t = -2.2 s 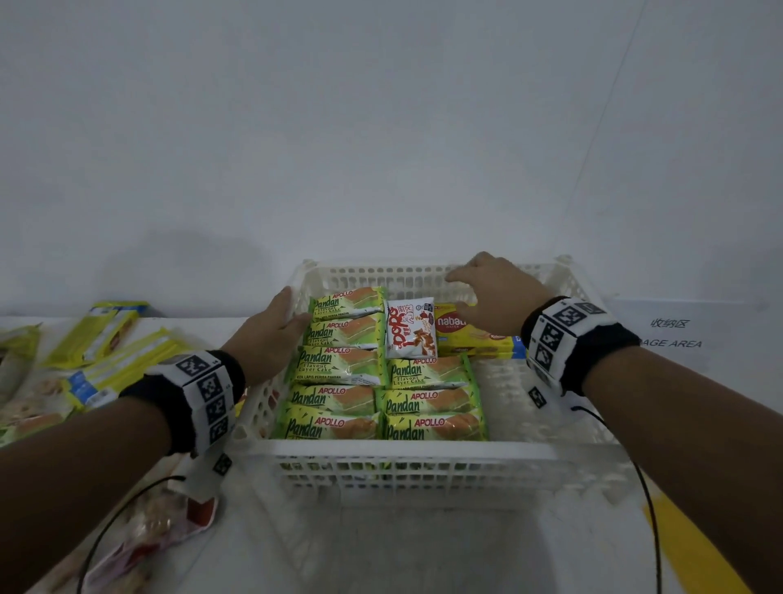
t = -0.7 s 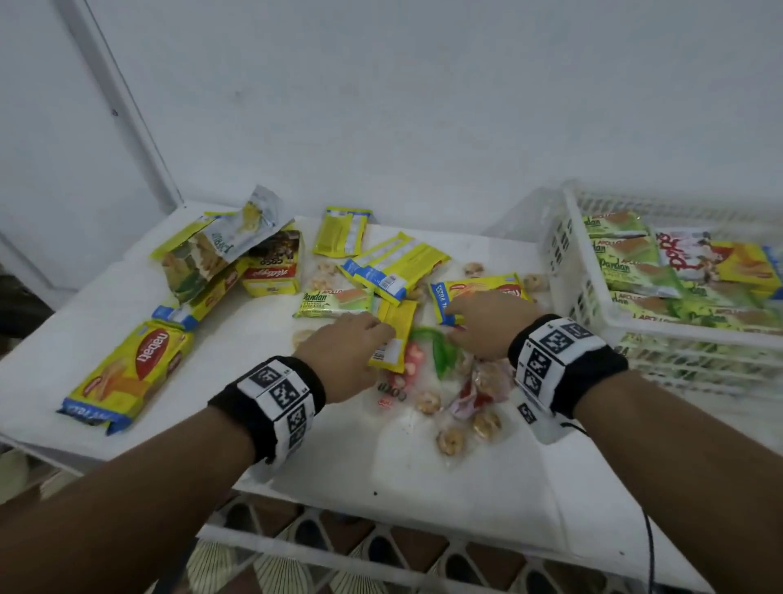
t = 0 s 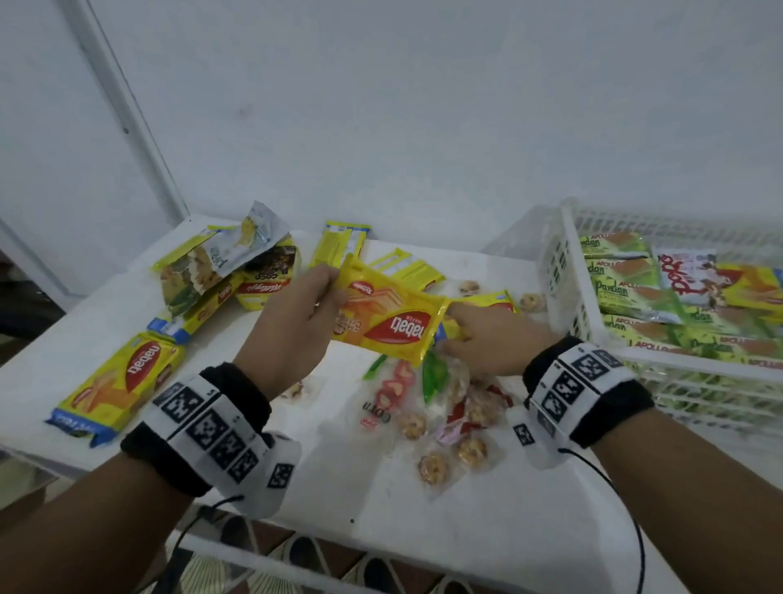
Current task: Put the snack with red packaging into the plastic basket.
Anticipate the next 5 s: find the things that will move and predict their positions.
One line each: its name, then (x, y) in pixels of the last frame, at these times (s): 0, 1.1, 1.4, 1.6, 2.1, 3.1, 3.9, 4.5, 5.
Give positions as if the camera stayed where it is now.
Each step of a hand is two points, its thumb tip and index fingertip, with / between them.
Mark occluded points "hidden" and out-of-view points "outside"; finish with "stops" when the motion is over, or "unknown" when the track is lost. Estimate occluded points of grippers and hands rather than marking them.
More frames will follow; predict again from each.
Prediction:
plain yellow Nabati wafer pack: (385, 314) (411, 279) (425, 271) (419, 294) (363, 262) (371, 252) (377, 213) (565, 215) (764, 189)
yellow Nabati wafer pack with blue stripe: (480, 311) (455, 325) (455, 325) (451, 323) (445, 319) (443, 317) (461, 250) (737, 229) outside
left hand: (343, 290)/(344, 304) (383, 287)/(378, 276) (404, 273)/(380, 231) (399, 263)/(399, 216) (335, 248)/(328, 244) (341, 238)/(337, 234) (342, 201)/(338, 197) (527, 195)/(517, 192) (741, 167)/(711, 167)
right hand: (436, 341)/(434, 322) (434, 288)/(448, 267) (448, 266)/(447, 237) (434, 278)/(426, 257) (440, 309)/(451, 275) (446, 330)/(449, 280) (492, 230)/(503, 203) (725, 229)/(774, 228) outside

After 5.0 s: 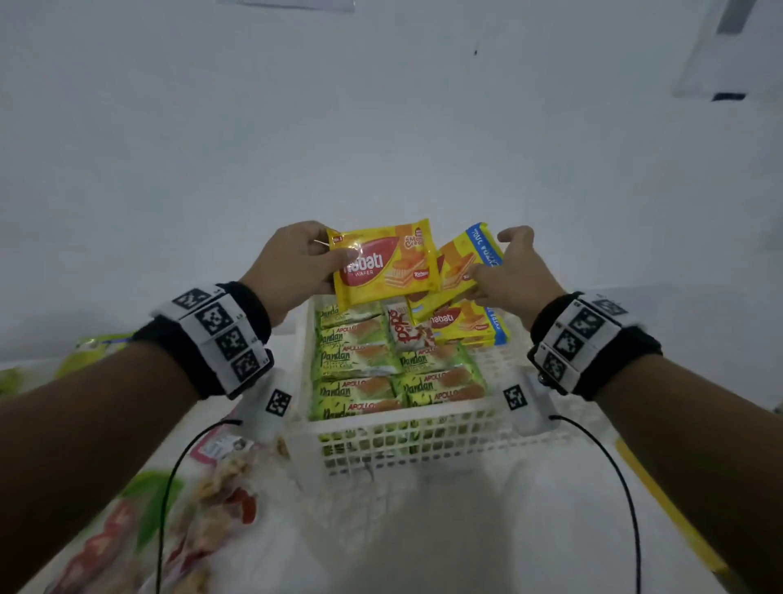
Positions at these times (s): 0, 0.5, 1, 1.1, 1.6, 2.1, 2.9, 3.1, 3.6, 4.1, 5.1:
plain yellow Nabati wafer pack: (383, 262) (405, 257) (392, 258) (391, 260) (397, 261) (397, 259) (402, 265) (406, 273) (459, 298) (457, 307) (455, 307)
yellow Nabati wafer pack with blue stripe: (455, 269) (481, 273) (468, 289) (466, 291) (464, 299) (462, 297) (462, 297) (462, 297) hidden hidden hidden
left hand: (354, 250)/(346, 250) (380, 240)/(369, 240) (367, 245)/(360, 243) (366, 246)/(359, 245) (373, 247)/(364, 246) (374, 246)/(366, 244) (383, 246)/(373, 247) (382, 257)/(368, 247) (335, 306)/(309, 289) (316, 319)/(303, 294) (321, 312)/(301, 293)
right hand: (474, 267)/(495, 238) (495, 272)/(502, 257) (484, 298)/(490, 290) (483, 298)/(490, 290) (475, 313)/(502, 312) (462, 258)/(471, 239) (403, 301)/(398, 225) (408, 306)/(400, 233) (461, 326)/(454, 270) (461, 327)/(449, 292) (442, 297)/(446, 282)

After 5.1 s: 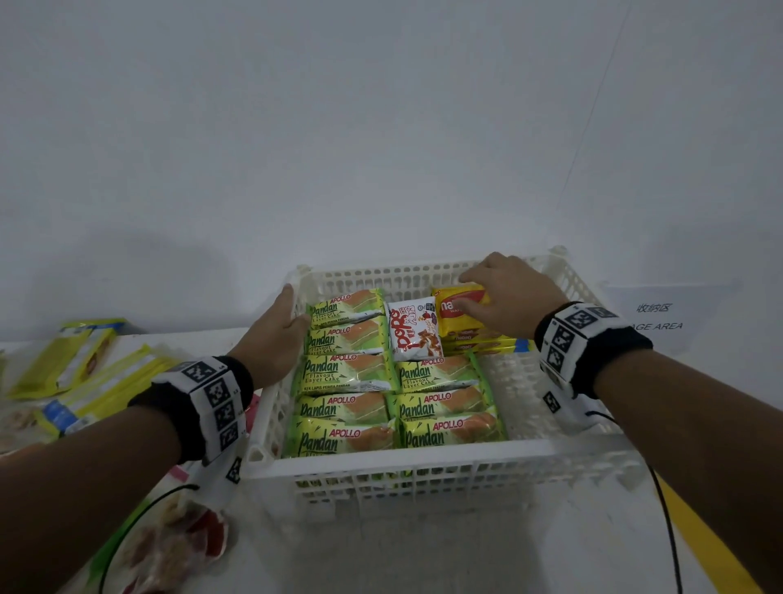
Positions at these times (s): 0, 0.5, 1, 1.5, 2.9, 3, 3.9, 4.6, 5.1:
yellow Nabati wafer pack with blue stripe: hidden hidden hidden hidden outside outside outside (120, 344) (430, 301)
green Apollo Pandan cake pack: hidden hidden (69, 449) (69, 449) (58, 453) (58, 433) outside (189, 339) (378, 301)
left hand: (308, 311)/(289, 287) (270, 297)/(242, 264) (70, 383)/(61, 366) outside outside outside outside (32, 332)/(55, 332) (331, 275)/(327, 280)
right hand: (452, 299)/(459, 280) (366, 272)/(393, 256) (92, 319)/(150, 290) outside outside outside outside (179, 335)/(203, 344) (464, 288)/(476, 291)

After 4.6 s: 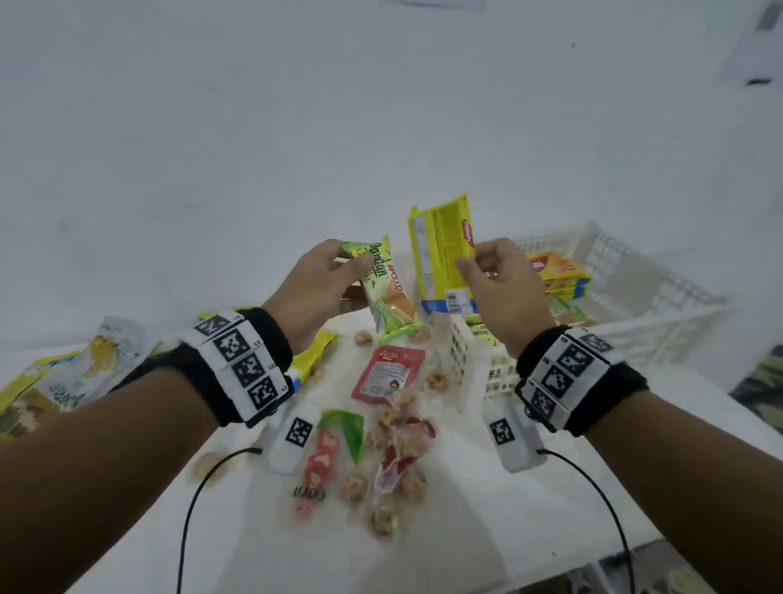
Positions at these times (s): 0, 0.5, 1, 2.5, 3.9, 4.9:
yellow Nabati wafer pack with blue stripe: (443, 255) (558, 236) (560, 237) (530, 266) (543, 255) (543, 255)
green Apollo Pandan cake pack: (387, 288) (509, 254) (513, 248) (506, 244) (511, 297) (510, 316)
left hand: (370, 257)/(371, 261) (527, 218)/(503, 230) (526, 215)/(508, 225) (517, 218)/(502, 217) (460, 279)/(431, 265) (457, 280)/(430, 266)
right hand: (461, 253)/(470, 260) (602, 221)/(607, 223) (597, 225)/(601, 227) (551, 262)/(545, 248) (534, 298)/(521, 280) (529, 317)/(515, 296)

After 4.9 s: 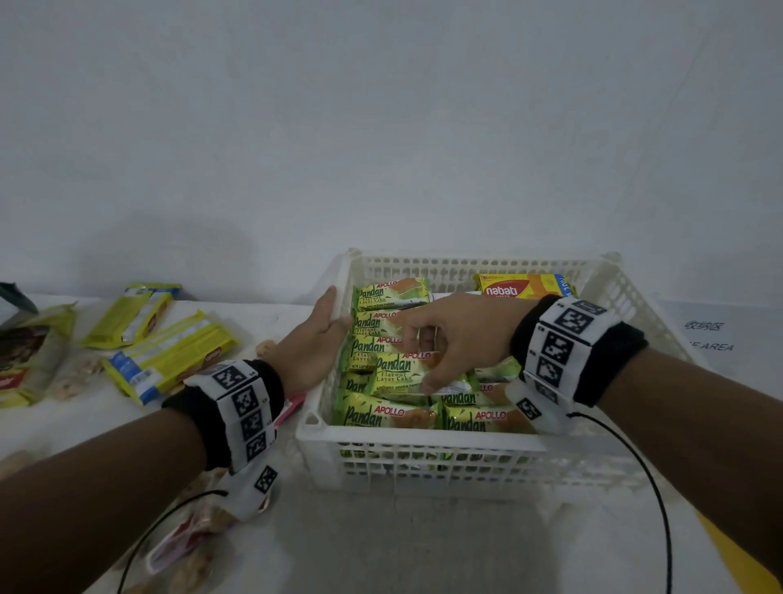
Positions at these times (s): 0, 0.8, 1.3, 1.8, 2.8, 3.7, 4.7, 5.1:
green Apollo Pandan cake pack: (414, 372) (439, 384) stops
yellow Nabati wafer pack with blue stripe: (177, 359) (177, 359) (177, 359) (168, 360) (155, 363) (6, 304) (36, 296) (20, 285)
left hand: (350, 312)/(335, 283) (351, 314)/(336, 285) (347, 297)/(319, 273) (205, 343)/(178, 283) (152, 414)/(153, 361) outside (43, 308)/(63, 298) (27, 291)/(41, 285)
right hand: (419, 387)/(413, 352) (416, 373)/(429, 358) (386, 282)/(405, 280) (194, 296)/(237, 267) (175, 403)/(192, 349) (53, 295)/(98, 235) (64, 296)/(97, 289) (148, 331)/(158, 308)

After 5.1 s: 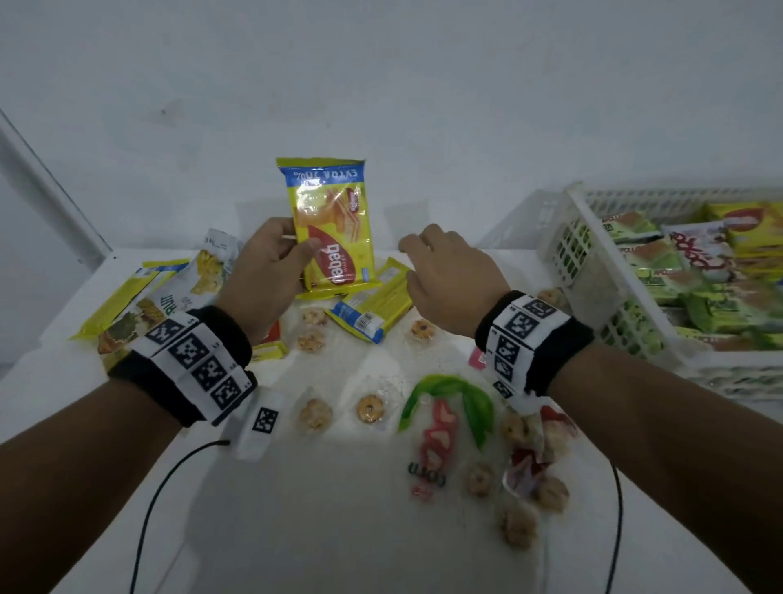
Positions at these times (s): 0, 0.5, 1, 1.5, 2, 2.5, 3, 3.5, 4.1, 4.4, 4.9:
yellow Nabati wafer pack with blue stripe: (328, 227) (338, 239) (335, 237) (323, 236) (316, 234) (319, 221) (327, 228) (335, 212) (555, 184) (726, 160) outside
yellow Nabati wafer pack with blue stripe: (374, 303) (376, 311) (372, 319) (376, 321) (401, 282) (394, 300) (409, 315) (426, 249) (670, 222) outside outside
left hand: (313, 235)/(315, 229) (318, 249)/(322, 243) (307, 246)/(311, 232) (295, 243)/(304, 233) (290, 241)/(298, 229) (294, 222)/(301, 211) (302, 234)/(311, 224) (310, 219)/(319, 208) (529, 188)/(535, 180) (713, 162)/(703, 158) outside
right hand: (416, 275)/(411, 251) (401, 309)/(386, 278) (392, 311)/(381, 287) (391, 321)/(360, 294) (387, 268)/(385, 256) (394, 299)/(397, 285) (406, 323)/(390, 282) (427, 235)/(435, 223) (686, 196)/(716, 187) outside outside

